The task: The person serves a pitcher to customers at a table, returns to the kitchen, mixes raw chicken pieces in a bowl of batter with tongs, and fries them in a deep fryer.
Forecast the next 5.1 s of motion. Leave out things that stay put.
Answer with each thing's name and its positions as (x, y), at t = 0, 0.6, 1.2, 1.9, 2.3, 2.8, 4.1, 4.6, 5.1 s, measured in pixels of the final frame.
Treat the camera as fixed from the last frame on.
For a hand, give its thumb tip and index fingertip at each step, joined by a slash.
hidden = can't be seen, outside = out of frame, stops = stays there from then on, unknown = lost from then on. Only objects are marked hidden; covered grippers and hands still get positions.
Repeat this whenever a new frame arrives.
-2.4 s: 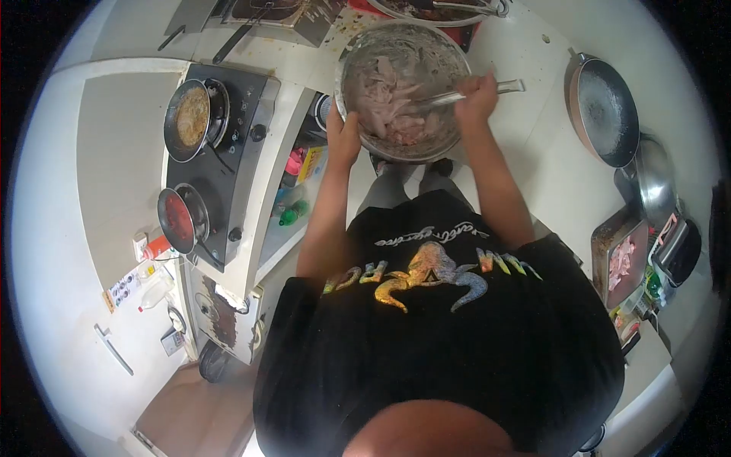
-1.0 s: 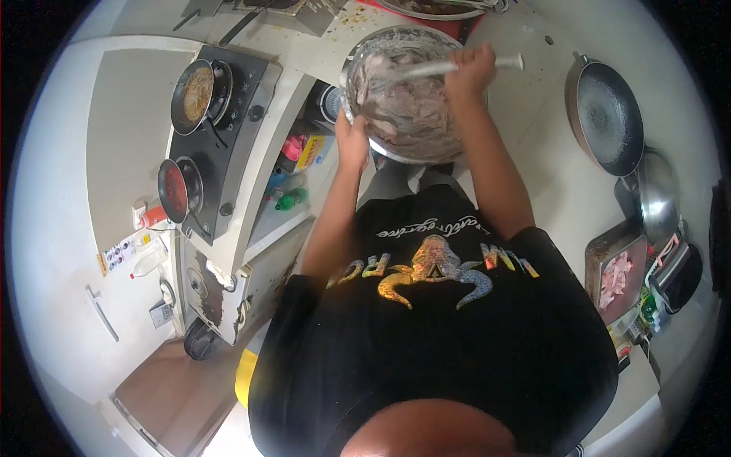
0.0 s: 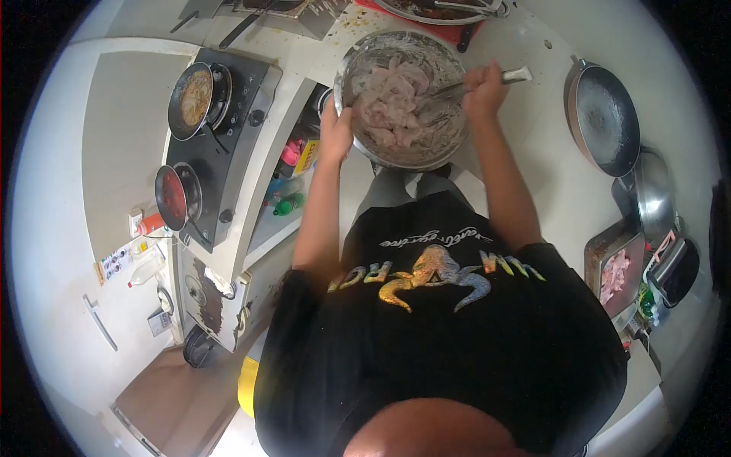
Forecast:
steel mixing bowl of battered chicken: (403, 99) (393, 96) (390, 101) (399, 102) (398, 101) (398, 101) (395, 89) (407, 86) (411, 86)
long steel tongs: (468, 86) (452, 75) (452, 85) (437, 87) (461, 63) (483, 50) (459, 62) (465, 88) (478, 100)
left hand: (349, 111)/(350, 90) (341, 110)/(341, 89) (341, 114)/(342, 93) (346, 123)/(344, 102) (344, 125)/(343, 105) (343, 121)/(342, 99) (353, 124)/(345, 106) (371, 115)/(361, 102) (376, 114)/(366, 100)
right hand: (490, 57)/(488, 78) (471, 45)/(469, 68) (474, 56)/(473, 79) (462, 56)/(460, 79) (477, 34)/(479, 57) (497, 27)/(499, 54) (477, 43)/(475, 53) (513, 119)/(506, 99) (546, 139)/(533, 117)

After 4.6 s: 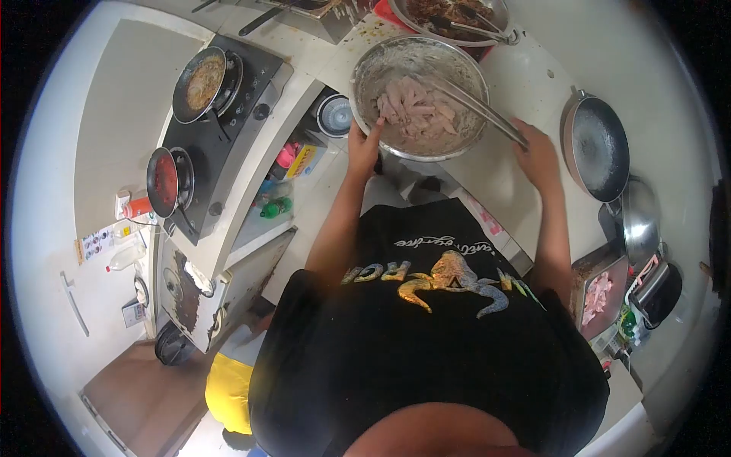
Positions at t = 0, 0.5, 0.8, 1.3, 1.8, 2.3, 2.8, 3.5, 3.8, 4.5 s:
steel mixing bowl of battered chicken: (419, 97) (423, 97) (423, 96) (421, 97) (421, 97) (424, 96) (432, 84) stops
long steel tongs: (474, 105) (485, 117) (490, 117) (484, 126) (459, 117) (452, 94) outside outside (476, 63) (486, 100)
battered chicken piece: hidden hidden hidden hidden (409, 96) (412, 53) outside outside hidden hidden
left hand: (382, 120)/(372, 107) (387, 120)/(377, 106) (385, 118)/(374, 105) (380, 120)/(369, 106) (380, 117)/(367, 103) (381, 113)/(364, 97) (312, 69)/(293, 71) (270, 52)/(269, 59) (342, 73)/(345, 73) (371, 100)/(373, 94)
right hand: (516, 138)/(511, 119) (544, 159)/(534, 138) (555, 160)/(544, 136) (527, 149)/(530, 138) (507, 133)/(510, 137) (500, 144)/(498, 149) (411, 6)/(418, 15) outside (537, 89)/(544, 94) (528, 129)/(530, 117)

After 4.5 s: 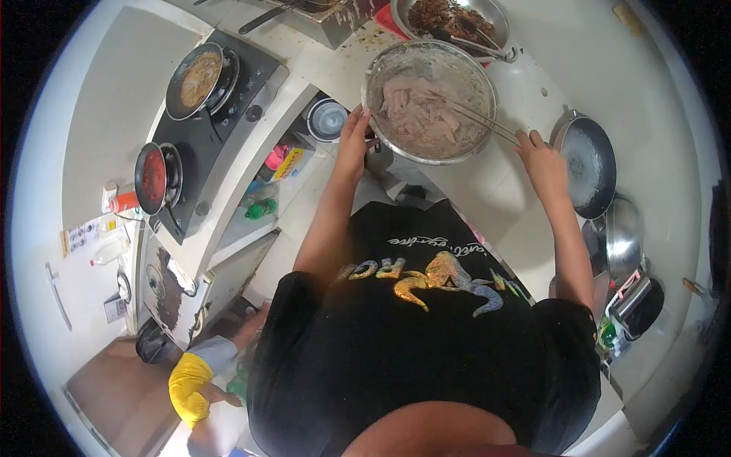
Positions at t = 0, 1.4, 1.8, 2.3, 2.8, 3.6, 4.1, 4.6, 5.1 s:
long steel tongs: (480, 119) (431, 19) outside outside (468, 108) (433, 102) (438, 102) outside outside
wire fryer basket with black handle: (314, 2) (314, 2) (314, 2) (314, 2) (314, 2) (314, 2) (314, 2) (314, 2) outside
battered chicken piece: (436, 101) outside outside outside outside outside outside outside hidden
battered chicken piece: hidden hidden hidden hidden hidden (385, 88) (387, 59) outside outside
left hand: (366, 111)/(368, 105) (300, 73)/(309, 74) (292, 72)/(302, 72) (313, 72)/(323, 73) (361, 93)/(364, 86) (366, 115)/(365, 105) (334, 98)/(330, 94) (270, 21)/(247, 15) (268, 23)/(260, 27)
right hand: (519, 149)/(522, 137) (494, 53)/(490, 62) outside outside (511, 132)/(518, 121) (472, 129)/(475, 120) (483, 137)/(476, 146) (424, 12)/(427, 23) outside

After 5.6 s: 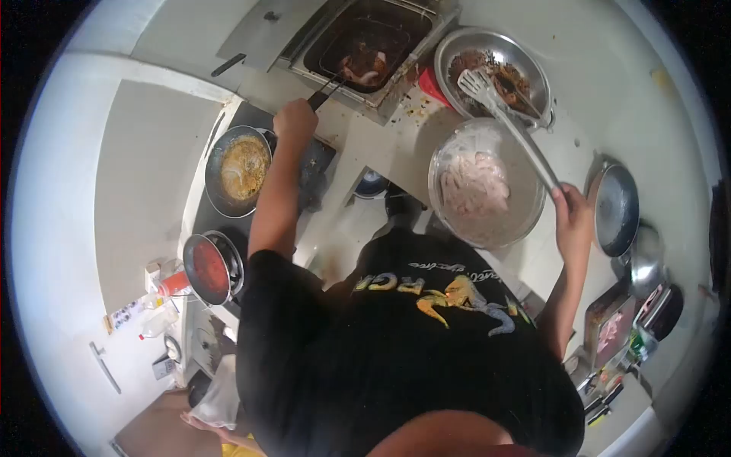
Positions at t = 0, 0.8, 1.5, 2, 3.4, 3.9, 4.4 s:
long steel tongs: (514, 128) (514, 156) (403, 68) (399, 38) (387, 30) (398, 18) (408, 17)
wire fryer basket with black handle: (363, 57) (374, 54) (368, 40) (359, 49) (353, 57) (358, 50) (358, 51)
left hand: (310, 110)/(307, 108) (321, 117)/(312, 117) (331, 128)/(320, 130) (332, 136)/(321, 138) (331, 124)/(317, 129) (337, 135)/(323, 139) (337, 133)/(324, 139)
right hand: (553, 182)/(555, 181) (546, 206)/(549, 201) (428, 75)/(427, 71) (437, 53)/(447, 50) (399, 28)/(409, 17) (410, 16)/(418, 8) outside

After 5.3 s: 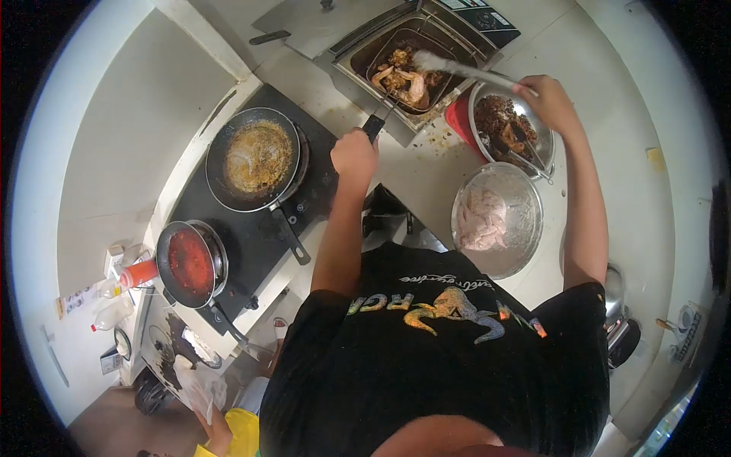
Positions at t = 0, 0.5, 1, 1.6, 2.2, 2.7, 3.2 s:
long steel tongs: (474, 73) (471, 83) (470, 76) (525, 131) (534, 233) (542, 259) (525, 254)
wire fryer basket with black handle: (409, 72) (409, 73) (408, 73) (421, 70) (436, 73) (428, 83) (426, 87)
left hand: (378, 139)/(359, 143) (376, 138)/(358, 143) (377, 137)/(357, 140) (379, 115)/(360, 111) (380, 115)/(361, 107) (383, 114)/(362, 105) (378, 120)/(357, 108)
right hand: (514, 86)/(521, 86) (490, 89)/(503, 89) (487, 89)/(500, 90) (559, 180)/(560, 178) (556, 278)/(553, 279) (555, 283)/(557, 283) (539, 285)/(543, 273)

